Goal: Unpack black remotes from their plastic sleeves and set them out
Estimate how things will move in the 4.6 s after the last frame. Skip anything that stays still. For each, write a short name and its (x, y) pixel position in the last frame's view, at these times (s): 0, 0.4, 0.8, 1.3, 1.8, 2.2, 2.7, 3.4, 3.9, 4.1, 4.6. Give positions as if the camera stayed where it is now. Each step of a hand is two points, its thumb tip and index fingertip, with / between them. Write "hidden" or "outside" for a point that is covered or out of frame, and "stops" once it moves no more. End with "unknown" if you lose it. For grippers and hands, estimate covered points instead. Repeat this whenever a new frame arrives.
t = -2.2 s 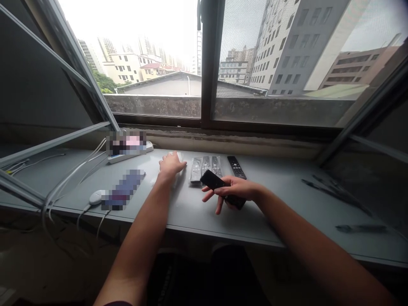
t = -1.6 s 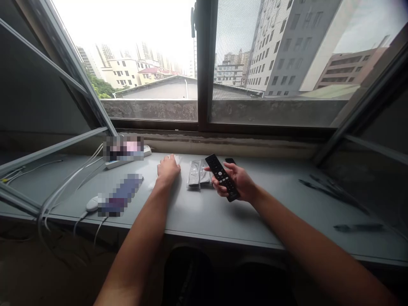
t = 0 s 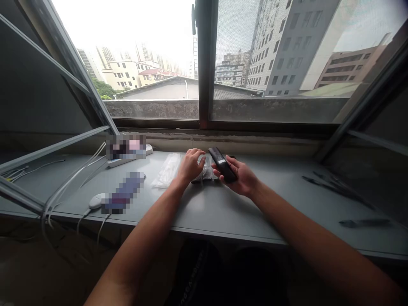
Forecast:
black remote control: (222, 165) (223, 165) (227, 165) (225, 156) (225, 161) (227, 162) (225, 167) (223, 164) stops
black remote control: (217, 171) (217, 171) (217, 171) (217, 171) (217, 171) (217, 171) (217, 171) (216, 170) (215, 169) (215, 167) (214, 162)
clear plastic sleeve: (217, 170) (217, 170) (217, 170) (217, 170) (217, 170) (217, 170) (217, 170) (215, 168) (214, 167) (214, 165) (212, 158)
left hand: (203, 158)/(207, 155) (203, 158)/(206, 156) (203, 157)/(206, 156) (204, 157)/(207, 156) (204, 158)/(206, 157) (204, 158)/(206, 157) (203, 158)/(206, 157) (204, 159)/(206, 158) (204, 159)/(207, 158) (205, 156)/(207, 157) (204, 149)/(201, 141)
right hand: (225, 157)/(217, 161) (223, 162)/(220, 159) (214, 171)/(213, 162) (218, 162)/(216, 159) (221, 162)/(221, 153) (226, 166)/(223, 159) (225, 168)/(225, 167) (214, 183)/(213, 172) (217, 179)/(219, 180) (217, 172)/(220, 174) (214, 171)/(218, 173)

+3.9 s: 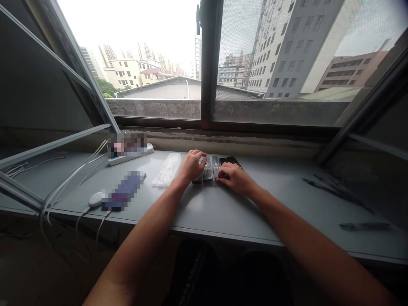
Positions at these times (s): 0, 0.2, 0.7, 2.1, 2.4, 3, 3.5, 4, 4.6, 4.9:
black remote control: (217, 169) (217, 167) (216, 162) (213, 173) (214, 172) (217, 174) (219, 178) (221, 181) (227, 175) (235, 168)
clear plastic sleeve: (216, 167) (216, 165) (214, 158) (212, 171) (213, 170) (214, 168) (212, 162) (209, 157) (189, 144) (199, 151)
left hand: (205, 159)/(208, 158) (206, 157)/(208, 158) (206, 149)/(202, 141) (205, 148)/(208, 154) (205, 147)/(207, 157) (208, 150)/(208, 162) (209, 151)/(211, 161) (209, 152)/(210, 162) (191, 142)/(193, 148) (198, 146)/(202, 151)
right hand: (217, 180)/(220, 180) (218, 173)/(221, 175) (215, 171)/(220, 174) (210, 176)/(210, 177) (211, 175)/(211, 176) (210, 174)/(211, 176) (210, 174)/(212, 176) (210, 175)/(212, 176) (215, 166)/(217, 171) (225, 157)/(222, 155)

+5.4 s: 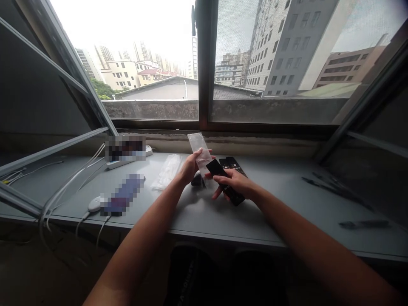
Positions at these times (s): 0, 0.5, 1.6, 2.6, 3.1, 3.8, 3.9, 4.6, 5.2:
black remote control: (225, 182) (220, 189) (221, 197) (220, 189) (220, 189) (220, 190) (220, 190) (220, 187) (221, 173)
clear plastic sleeve: (202, 158) (197, 167) (194, 169) (172, 166) (171, 165) (171, 165) (170, 165) (170, 167) (164, 174)
left hand: (201, 148)/(210, 152) (195, 150)/(202, 151) (188, 149)/(195, 149) (183, 159)/(171, 152) (180, 165)/(169, 157) (179, 165)/(169, 157) (179, 164)/(169, 157) (178, 162)/(172, 156) (203, 149)/(208, 153)
right hand: (212, 178)/(206, 178) (208, 185)/(201, 187) (211, 203)/(198, 199) (208, 191)/(201, 186) (207, 193)/(201, 189) (208, 193)/(200, 189) (208, 193)/(200, 189) (211, 175)/(204, 183) (222, 163)/(210, 169)

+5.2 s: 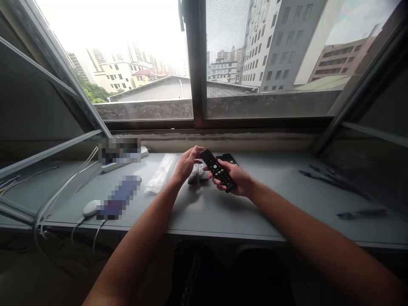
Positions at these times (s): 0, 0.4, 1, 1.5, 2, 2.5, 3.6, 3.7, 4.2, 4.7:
black remote control: (218, 170) (217, 166) (222, 164) (222, 162) (220, 164) (220, 166) (221, 164) (222, 165) (218, 165) (219, 161)
left hand: (198, 146)/(204, 151) (191, 146)/(196, 152) (198, 152)/(202, 156) (200, 153)/(203, 158) (200, 155)/(203, 161) stops
right hand: (218, 160)/(206, 167) (220, 158)/(210, 162) (223, 155)/(215, 158) (221, 155)/(216, 158) (223, 156)/(212, 159) stops

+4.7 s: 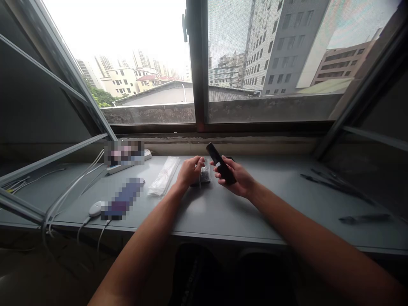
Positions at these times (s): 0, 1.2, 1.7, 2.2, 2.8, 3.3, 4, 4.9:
right hand: (221, 159)/(214, 160) (225, 161)/(217, 160) (216, 169)/(215, 161) (216, 168)/(214, 161) (220, 158)/(215, 163) (224, 157)/(216, 161) (216, 168)/(218, 159) (216, 166)/(215, 161)

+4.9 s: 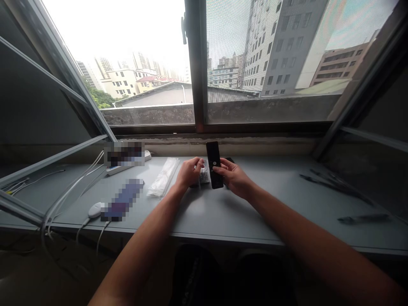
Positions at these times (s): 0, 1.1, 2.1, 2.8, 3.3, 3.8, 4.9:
right hand: (214, 167)/(214, 162) (224, 157)/(216, 162) (216, 167)/(214, 164) (212, 169)/(209, 158) (210, 184)/(212, 158) (209, 185)/(212, 163) (208, 181)/(210, 185)

